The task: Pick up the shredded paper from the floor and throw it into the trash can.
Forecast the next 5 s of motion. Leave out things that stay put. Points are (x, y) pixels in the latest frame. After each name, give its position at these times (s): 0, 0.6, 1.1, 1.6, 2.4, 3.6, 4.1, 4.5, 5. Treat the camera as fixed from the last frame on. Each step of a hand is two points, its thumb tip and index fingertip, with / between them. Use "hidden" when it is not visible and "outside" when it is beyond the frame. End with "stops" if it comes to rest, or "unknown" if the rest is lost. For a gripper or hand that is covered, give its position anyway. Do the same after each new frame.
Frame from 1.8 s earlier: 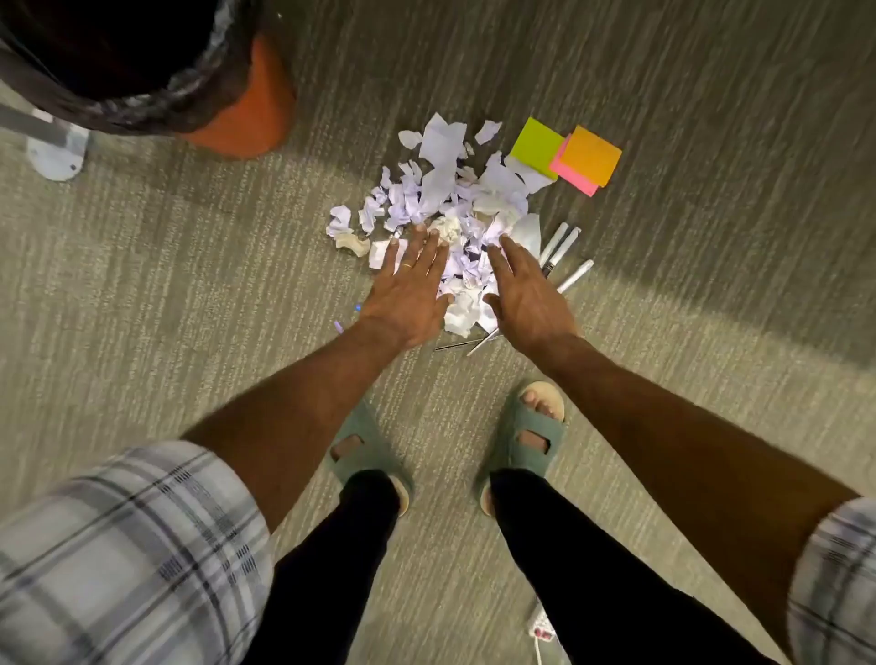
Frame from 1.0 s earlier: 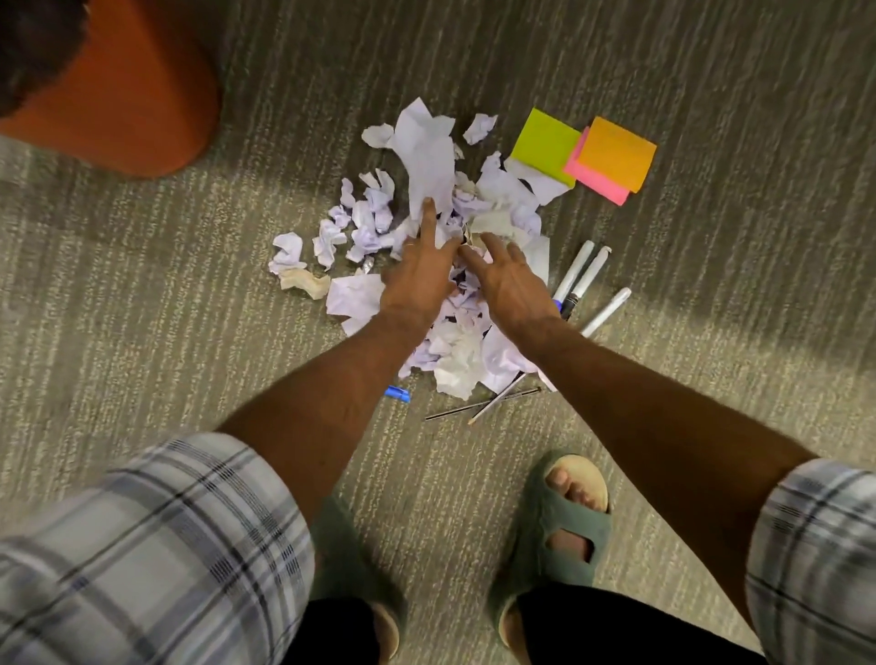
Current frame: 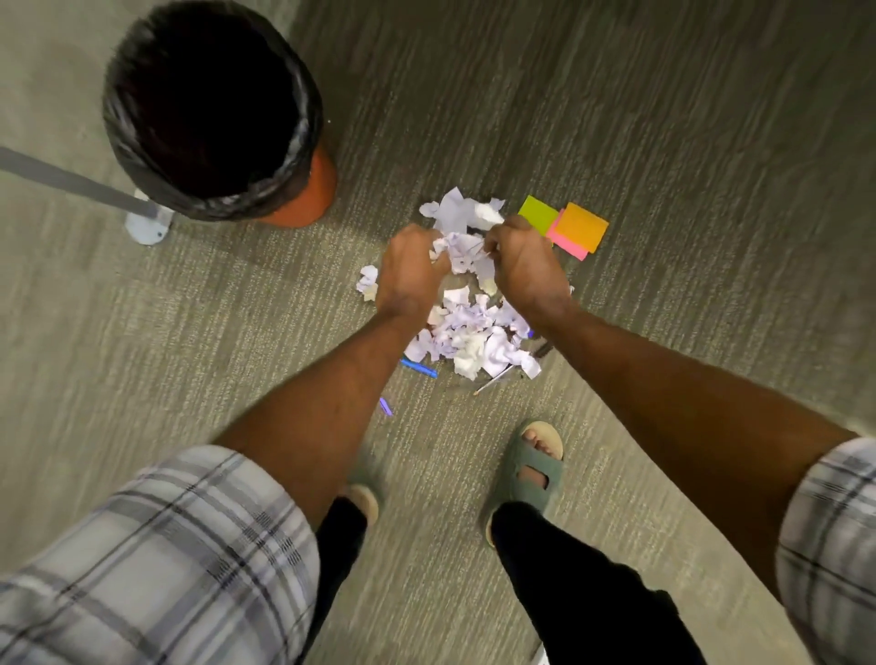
handful of shredded paper: (465, 250) (339, 157) (245, 123) (274, 162) stops
handful of shredded paper: (474, 346) (474, 346) (474, 346) (474, 346) (474, 346) (464, 344) (460, 326) (435, 287) (346, 205)
left hand: (445, 252)/(438, 232) (268, 137)/(271, 133) (160, 98)/(147, 96) (160, 121)/(134, 68) (383, 275)/(391, 254) (449, 356)/(459, 326) (425, 329)/(438, 305) (392, 286)/(407, 271) (277, 209)/(285, 187)
right hand: (508, 259)/(494, 256) (351, 150)/(332, 140) (194, 82)/(181, 74) (205, 101)/(184, 79) (445, 292)/(439, 265) (481, 357)/(464, 329) (488, 332)/(474, 313) (454, 288)/(437, 272) (334, 185)/(309, 161)

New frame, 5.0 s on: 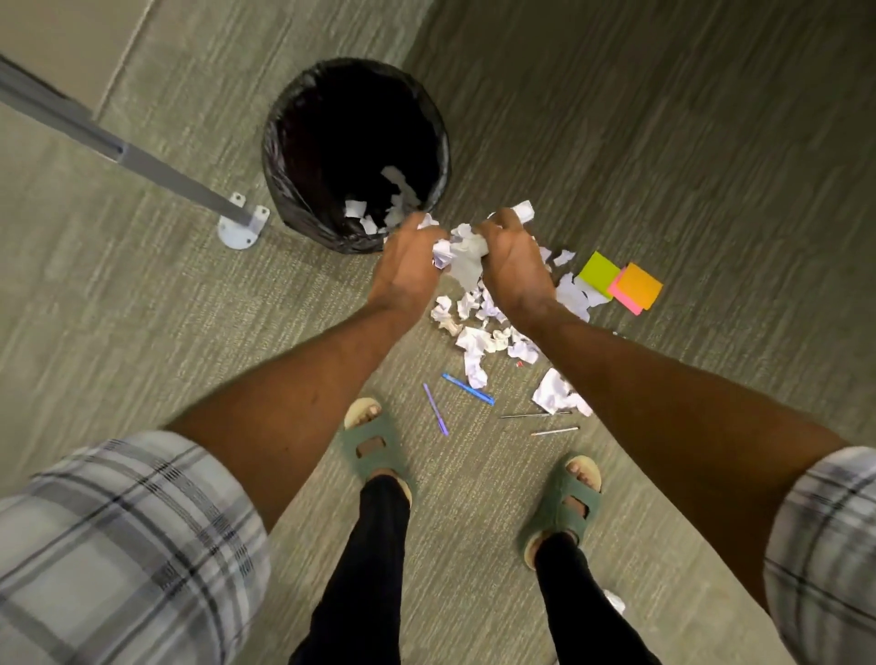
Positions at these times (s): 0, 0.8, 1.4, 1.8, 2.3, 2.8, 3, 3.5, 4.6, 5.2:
handful of shredded paper: (463, 252) (391, 168) (381, 191) stops
handful of shredded paper: (532, 295) (532, 295) (532, 295) (532, 295) (532, 295) (532, 295) (532, 295) (532, 299) (545, 293) (470, 229)
left hand: (443, 267)/(451, 249) (354, 193)/(351, 129) (378, 213)/(377, 171) (470, 275)/(469, 225) (533, 321)/(540, 286) (535, 311)/(549, 271) (542, 320)/(554, 273) (513, 300)/(541, 274) (532, 284)/(550, 278) (422, 233)/(449, 215)
right hand: (500, 256)/(479, 232) (388, 161)/(388, 123) (428, 212)/(415, 188) (528, 291)/(514, 259) (586, 349)/(586, 318) (567, 335)/(573, 300) (556, 314)/(575, 284) (538, 318)/(548, 283) (591, 299)/(579, 280) (511, 219)/(495, 204)

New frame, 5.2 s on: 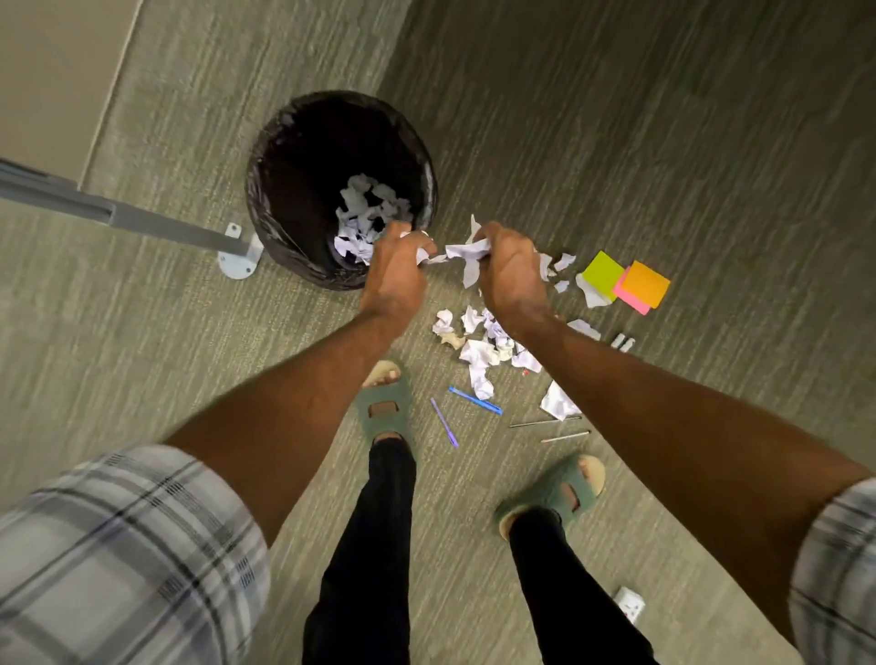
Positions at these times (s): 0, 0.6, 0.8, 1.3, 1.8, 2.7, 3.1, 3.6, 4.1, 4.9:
handful of shredded paper: (461, 252) (378, 209) (371, 228) (371, 224) (371, 224) (371, 224) (371, 224) (371, 224) (371, 224) hidden
handful of shredded paper: (479, 329) (479, 329) (479, 329) (479, 329) (479, 329) (496, 328) (506, 332) (518, 323) (493, 280) (377, 214)
left hand: (407, 273)/(433, 252) (332, 220)/(335, 188) (344, 225)/(331, 184) (391, 266)/(394, 259) (469, 354)/(470, 328) (478, 351)/(481, 316) (492, 334)/(508, 317) (504, 325)/(509, 310) (475, 284)/(481, 270) (361, 221)/(338, 201)
right hand: (496, 256)/(478, 239) (363, 217)/(373, 185) (366, 226)/(370, 183) (448, 276)/(444, 247) (530, 366)/(533, 338) (519, 353)/(509, 313) (527, 341)/(513, 322) (545, 338)/(536, 322) (516, 288)/(512, 266) (367, 215)/(374, 187)

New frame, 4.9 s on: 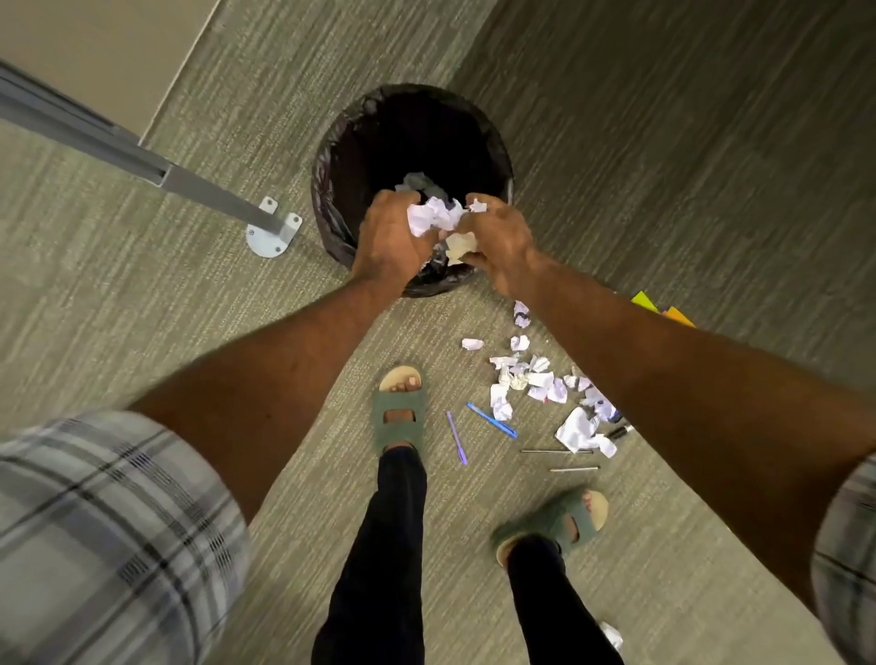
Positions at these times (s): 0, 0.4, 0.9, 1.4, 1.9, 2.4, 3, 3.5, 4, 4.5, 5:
handful of shredded paper: (564, 404) (564, 404) (564, 404) (564, 404) (564, 404) (562, 399) (574, 381) (575, 384) (591, 359) (566, 285) (453, 217)
left hand: (445, 233)/(421, 207) (428, 221)/(415, 190) (508, 310)/(514, 277) (550, 402)/(557, 367) (531, 433)/(555, 377) (519, 398)/(551, 367) (542, 391)/(581, 364) (565, 377)/(580, 369) (580, 366)/(587, 357) (548, 301)/(556, 281) (424, 240)/(431, 217)
right hand: (457, 229)/(464, 200) (470, 218)/(472, 204) (588, 336)/(587, 326) (618, 441)/(630, 414) (602, 459)/(597, 415) (584, 435)/(581, 417) (583, 397)/(604, 358) (590, 396)/(599, 377) (607, 377)/(619, 355) (601, 303)/(605, 276) (467, 219)/(489, 179)

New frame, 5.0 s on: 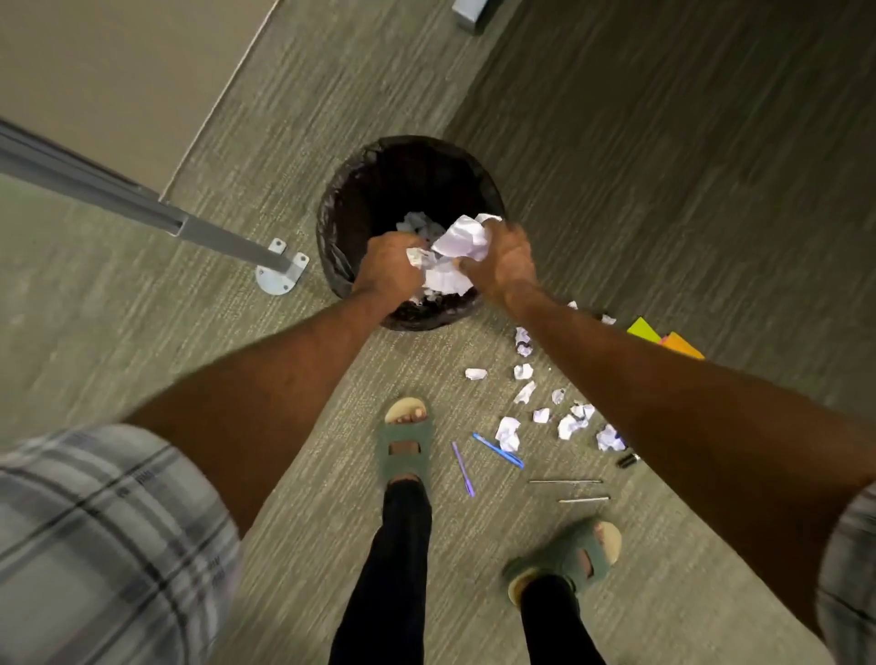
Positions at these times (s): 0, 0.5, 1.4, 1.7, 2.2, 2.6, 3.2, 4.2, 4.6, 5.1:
handful of shredded paper: (450, 254) (439, 259) (428, 264) stops
handful of paper scraps: (545, 414) (545, 414) (545, 414) (545, 414) (545, 414) (547, 412) (533, 399) (555, 415) (549, 404) (555, 383)
left hand: (422, 278)/(428, 256) (399, 268)/(408, 233) (511, 421)/(527, 393) (528, 452)/(554, 428) (517, 450)/(534, 447) (522, 430)/(524, 427) (542, 427)/(545, 371) (548, 407)/(560, 404) (532, 402)/(543, 391) (540, 394)/(541, 385)
right hand: (462, 257)/(481, 219) (468, 261)/(455, 223) (640, 410)/(646, 376) (633, 454)/(637, 427) (608, 456)/(597, 418) (587, 441)/(588, 407) (546, 432)/(555, 387) (588, 439)/(573, 414) (579, 416)/(577, 406) (596, 396)/(596, 390)

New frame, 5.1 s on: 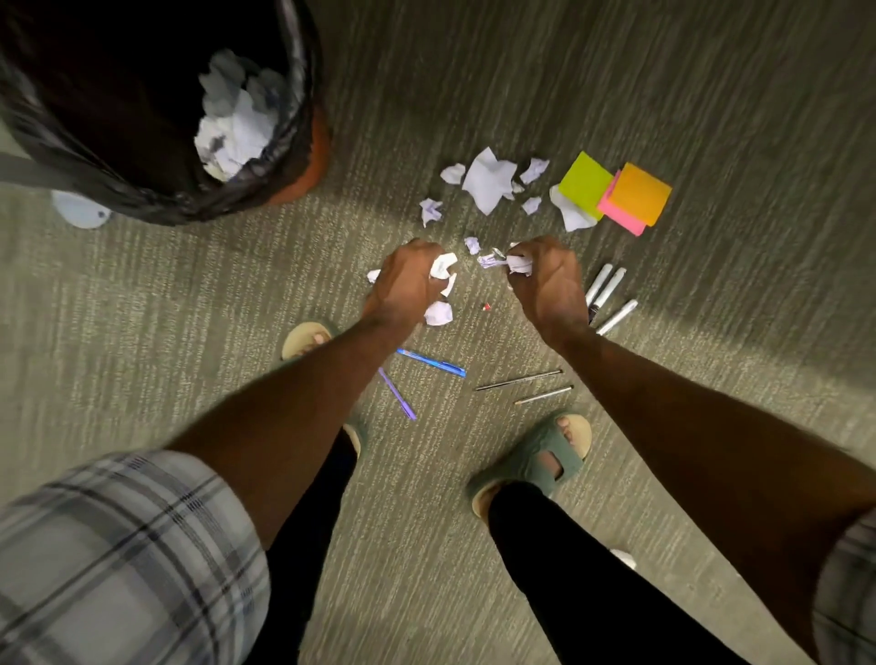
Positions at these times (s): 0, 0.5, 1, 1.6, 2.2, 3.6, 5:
handful of paper scraps: (479, 265) (328, 143) (251, 113) (237, 123) (237, 123) hidden hidden
small bunch of paper scraps: hidden hidden hidden (400, 232) (400, 232) (470, 248) (489, 294)
small bunch of paper scraps: (438, 314) (438, 314) (438, 314) (438, 314) (438, 314) (547, 335) (532, 220)
left hand: (441, 280)/(441, 267) (244, 133)/(233, 139) (143, 108)/(100, 58) (217, 168)/(224, 151) (384, 299)/(389, 287) (469, 244)/(469, 241) (479, 304)/(488, 309)
right hand: (514, 266)/(514, 258) (313, 127)/(313, 134) (166, 83)/(228, 60) (310, 113)/(297, 91) (468, 332)/(460, 311) (544, 337)/(544, 312) (535, 225)/(528, 204)

